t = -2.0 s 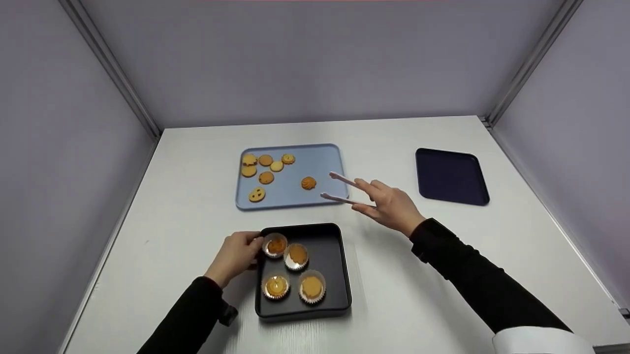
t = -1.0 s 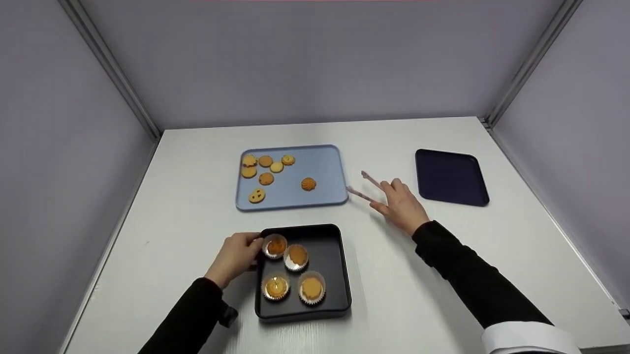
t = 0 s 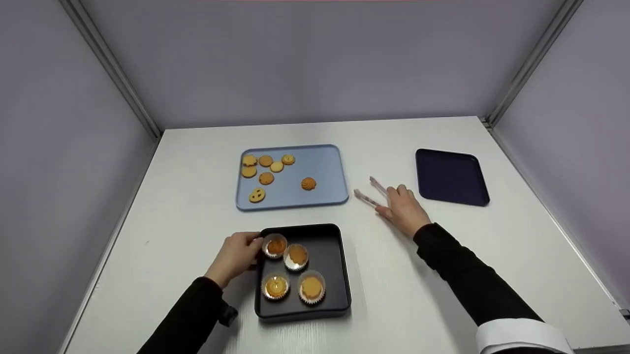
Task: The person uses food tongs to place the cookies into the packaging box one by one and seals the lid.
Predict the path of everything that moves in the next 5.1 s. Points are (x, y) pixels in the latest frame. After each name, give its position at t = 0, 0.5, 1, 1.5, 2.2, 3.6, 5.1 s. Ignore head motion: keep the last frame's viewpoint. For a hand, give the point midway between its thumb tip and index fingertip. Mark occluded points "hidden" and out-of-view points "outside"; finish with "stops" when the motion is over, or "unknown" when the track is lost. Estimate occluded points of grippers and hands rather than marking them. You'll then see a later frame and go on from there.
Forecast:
dark blue box lid: (452, 177) (452, 177) (452, 177) (452, 177) (452, 177) (450, 184) (434, 171)
right hand: (381, 200) (381, 202) (382, 205) (382, 202) (399, 187) (435, 205) (427, 160)

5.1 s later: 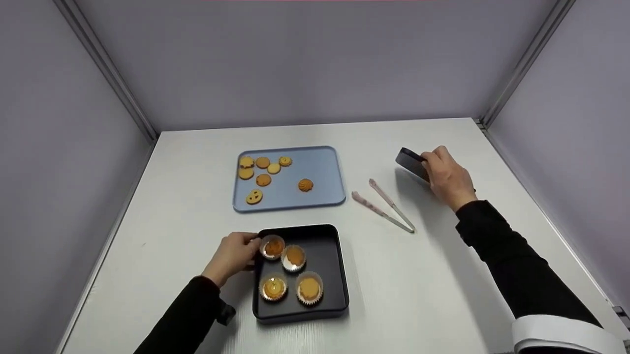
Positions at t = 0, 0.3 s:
left hand: (262, 240) (252, 226)

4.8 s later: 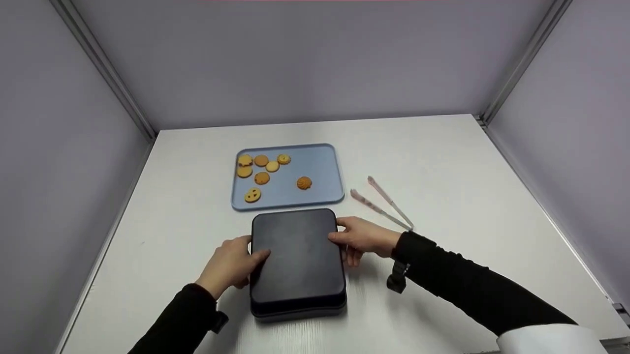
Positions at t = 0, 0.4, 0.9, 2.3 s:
dark blue box lid: (297, 256) (298, 261) (299, 264) (309, 250)
dark square cookie box: (298, 272) (298, 272) (298, 272) (310, 259)
left hand: (264, 251) (265, 255) (267, 254) (276, 231)
right hand: (326, 238) (324, 241) (325, 242) (339, 221)

